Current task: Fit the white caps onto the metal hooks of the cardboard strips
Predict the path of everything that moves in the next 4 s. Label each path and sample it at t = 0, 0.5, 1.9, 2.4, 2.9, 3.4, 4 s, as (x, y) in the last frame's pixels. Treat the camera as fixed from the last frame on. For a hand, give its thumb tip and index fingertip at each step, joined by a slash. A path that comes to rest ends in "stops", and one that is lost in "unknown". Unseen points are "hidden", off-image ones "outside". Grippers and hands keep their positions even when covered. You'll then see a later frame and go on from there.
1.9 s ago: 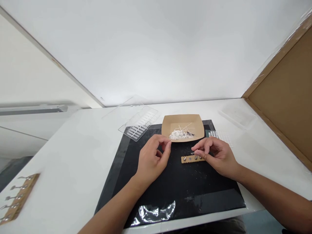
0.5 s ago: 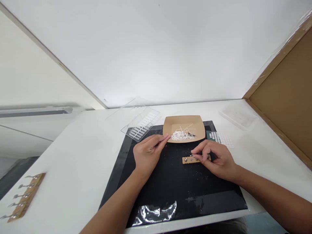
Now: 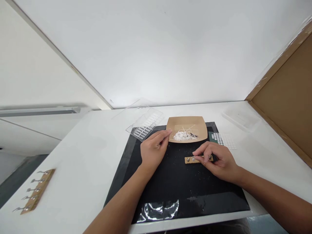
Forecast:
left hand: (168, 134)/(172, 132) (189, 159)/(189, 154) (189, 166)/(193, 166) (190, 163)/(190, 161) (190, 163)/(188, 159) stops
right hand: (198, 159)/(207, 165) (197, 161)/(206, 167) (194, 166)/(194, 165) (195, 159)/(191, 155) (194, 160)/(192, 154) stops

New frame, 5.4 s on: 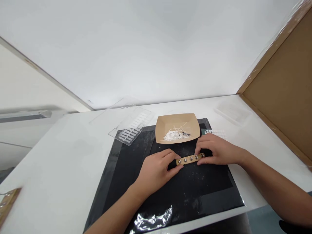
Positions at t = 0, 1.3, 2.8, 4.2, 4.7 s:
small metal peg stand: (196, 157) (196, 175) (187, 172) (188, 177) (188, 174)
left hand: (180, 164)/(179, 160) (186, 172)/(185, 167) (186, 174)/(186, 177) (185, 178)/(185, 181) (185, 178)/(188, 175)
right hand: (198, 164)/(198, 158) (198, 183)/(198, 178) (190, 178)/(194, 174) (192, 178)/(194, 177) (191, 176)/(193, 174)

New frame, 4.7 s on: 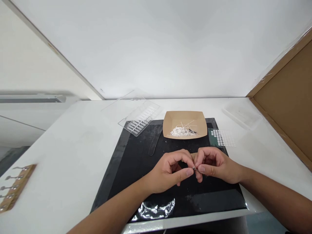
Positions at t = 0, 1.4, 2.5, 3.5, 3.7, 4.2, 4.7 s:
small metal peg stand: (195, 169) (192, 172) (195, 168) (202, 147) (205, 142) (204, 141) (198, 146)
left hand: (192, 172)/(194, 170) (191, 167)/(189, 174) (178, 146)/(175, 161) (183, 149)/(183, 151) (181, 146)/(179, 150) (169, 133)/(171, 134) (171, 131)/(171, 134)
right hand: (199, 171)/(200, 170) (197, 175)/(197, 177) (202, 170)/(198, 171) (204, 148)/(203, 143) (207, 143)/(203, 135) (208, 141)/(202, 142) (201, 147)/(197, 145)

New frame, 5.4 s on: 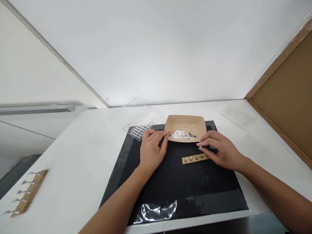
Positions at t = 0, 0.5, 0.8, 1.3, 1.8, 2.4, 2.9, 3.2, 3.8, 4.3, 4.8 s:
small metal peg stand: (196, 157) (196, 157) (196, 157) (196, 157) (197, 157) (197, 159) (196, 171) (195, 166) (195, 173) (194, 172) (196, 167)
small metal peg stand: (200, 148) (201, 155) (202, 156) (202, 156) hidden hidden hidden hidden hidden hidden hidden
left hand: (168, 134)/(171, 132) (186, 159)/(189, 157) (189, 165)/(190, 159) (188, 162)/(189, 158) (189, 162)/(189, 159) (190, 165)/(194, 155) (195, 173)/(196, 171) (192, 166)/(196, 166) (193, 172)/(196, 176) (192, 167)/(193, 175) (190, 167)/(196, 169)
right hand: (202, 148)/(198, 147) (203, 155)/(201, 158) (204, 156)/(203, 158) (205, 156)/(202, 157) (196, 159)/(199, 158) (197, 162)/(197, 163) (194, 177)/(196, 176) (194, 171)/(197, 172) (196, 180)/(200, 182) (195, 179)/(198, 178) (197, 175)/(196, 171)

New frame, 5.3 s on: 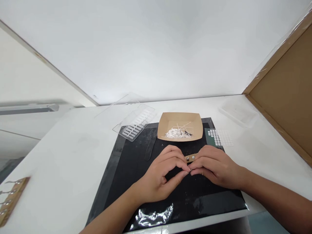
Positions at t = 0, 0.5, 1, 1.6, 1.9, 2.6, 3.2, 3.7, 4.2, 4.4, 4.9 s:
small metal peg stand: (190, 170) (189, 170) (190, 168) (192, 171) (193, 167) (194, 162) (197, 149) (195, 153) (195, 153) (195, 153) (194, 157)
left hand: (186, 171)/(191, 173) (187, 167)/(188, 172) (183, 162)/(184, 168) (179, 157)/(182, 157) (182, 165)/(181, 166) (175, 152)/(177, 154) (162, 140)/(159, 153) (158, 133)/(158, 139) (162, 130)/(163, 133) (171, 144)/(169, 147) (186, 167)/(185, 158)
right hand: (192, 173)/(190, 169) (193, 172)/(190, 169) (194, 172)/(192, 170) (195, 170)/(195, 171) (196, 167)/(194, 165) (196, 162)/(195, 161) (199, 149)/(199, 152) (197, 152)/(195, 154) (197, 151)/(197, 154) (197, 152)/(197, 154) (194, 157)/(196, 158)

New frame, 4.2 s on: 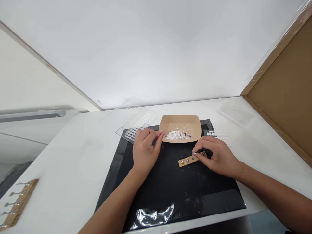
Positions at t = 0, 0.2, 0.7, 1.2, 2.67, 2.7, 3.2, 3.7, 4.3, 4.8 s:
small metal peg stand: (204, 154) (204, 154) hidden hidden (202, 150) (202, 150) (194, 171) (192, 175) (190, 170) (189, 170)
left hand: (162, 133)/(163, 135) (171, 145)/(169, 148) (186, 168)/(185, 159) (185, 165)/(184, 162) (185, 166)/(184, 161) (185, 167)/(185, 161) (189, 178)/(197, 167) (192, 179)/(194, 176) (187, 169)/(191, 169) (185, 166)/(189, 173)
right hand: (196, 152)/(196, 154) (196, 153)/(196, 155) (193, 158)/(195, 159) (193, 160)/(195, 159) (201, 149)/(203, 151) (201, 149)/(203, 151) (192, 182)/(199, 161) (193, 187)/(199, 168) (188, 179)/(195, 173) (189, 177)/(195, 173)

